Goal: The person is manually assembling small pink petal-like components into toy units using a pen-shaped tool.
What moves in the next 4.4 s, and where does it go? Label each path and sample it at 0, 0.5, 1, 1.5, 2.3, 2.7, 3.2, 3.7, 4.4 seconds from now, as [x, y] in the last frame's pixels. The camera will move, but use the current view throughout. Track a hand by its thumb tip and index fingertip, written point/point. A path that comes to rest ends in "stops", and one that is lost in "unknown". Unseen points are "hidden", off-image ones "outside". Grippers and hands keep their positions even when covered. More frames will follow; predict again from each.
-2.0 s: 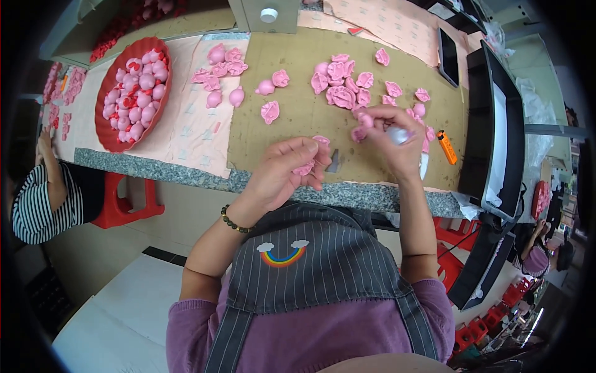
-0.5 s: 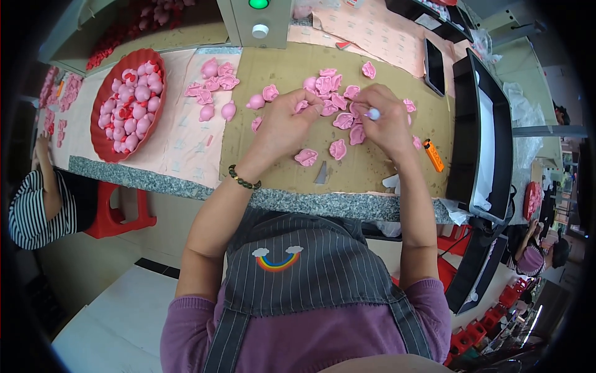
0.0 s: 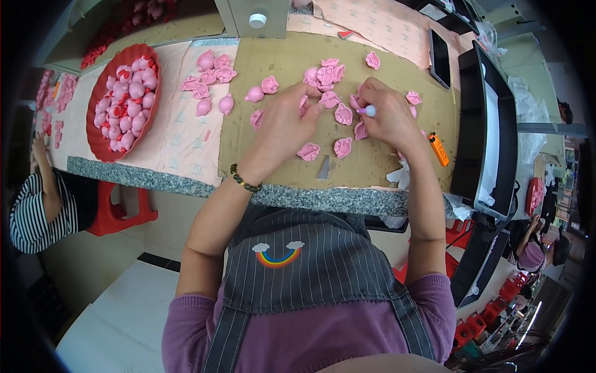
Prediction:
small glue bottle with purple nozzle: [369, 111] [403, 103] [381, 94] [358, 79] [354, 68] [353, 84] [356, 85] [344, 86] [352, 168]
bunch of pink petal pieces: [304, 104] [310, 100] [295, 88] hidden hidden hidden [288, 57] [217, 100] [279, 182]
left hand: [320, 108]/[314, 101] [317, 106]/[312, 106] [300, 92]/[301, 91] [307, 83]/[300, 78] [309, 78]/[305, 69] [304, 72]/[295, 70] [291, 60]/[287, 62] [241, 88]/[248, 91] [274, 150]/[292, 160]
right hand: [364, 113]/[368, 106] [390, 97]/[388, 89] [372, 94]/[362, 82] [349, 79]/[343, 69] [341, 71]/[336, 63] [348, 83]/[337, 74] [352, 83]/[342, 74] [334, 83]/[322, 75] [314, 170]/[302, 158]

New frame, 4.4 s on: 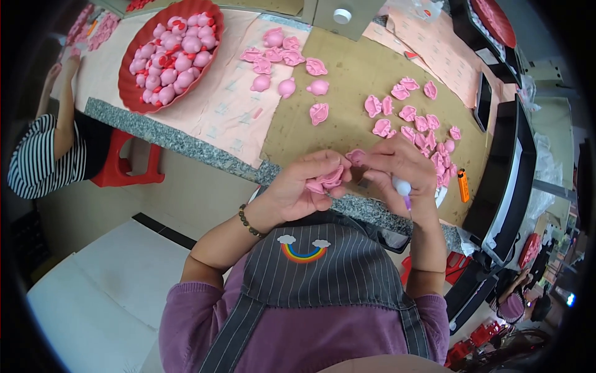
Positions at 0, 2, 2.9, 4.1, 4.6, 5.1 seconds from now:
small glue bottle with purple nozzle: [401, 186] [360, 103] [327, 112] [350, 127] [388, 188] [402, 193]
pink round toy head: [319, 87] [319, 87] [319, 105] hidden hidden hidden
pink petal piece: hidden hidden hidden [290, 89] [294, 107] [298, 113]
left hand: [329, 148]/[343, 163] [63, 76]/[73, 72] [258, 95]/[259, 79] [291, 94]/[289, 85] [291, 103]/[296, 98] [286, 110]/[295, 99]
right hand: [364, 178]/[359, 165] [339, 123]/[346, 115] [326, 110]/[319, 96] [337, 128]/[329, 109] [379, 164]/[381, 157] [397, 175]/[399, 168]

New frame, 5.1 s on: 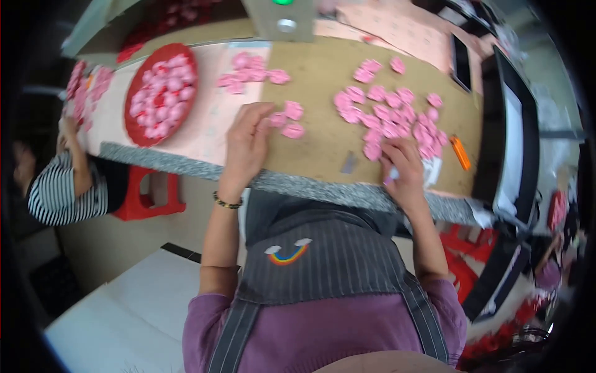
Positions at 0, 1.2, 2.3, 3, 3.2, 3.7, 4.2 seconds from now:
small glue bottle with purple nozzle: [392, 173] [403, 170] [465, 126] stops
cluster of pink petal pieces: [242, 73] [254, 88] [245, 99] stops
pink petal piece: hidden hidden hidden [425, 162] [425, 162] [425, 162] [436, 146]
left hand: [266, 119]/[271, 108] [253, 108]/[257, 93] [421, 149]/[429, 144] [328, 98]/[333, 95] [323, 106]/[330, 101] [269, 218]/[276, 215] [271, 185]/[268, 174]
right hand: [387, 158]/[386, 149] [389, 167]/[402, 156] [452, 126]/[463, 120] [438, 160]/[435, 139] [437, 162]/[440, 147] [412, 163]/[430, 128] [435, 145]/[443, 127]

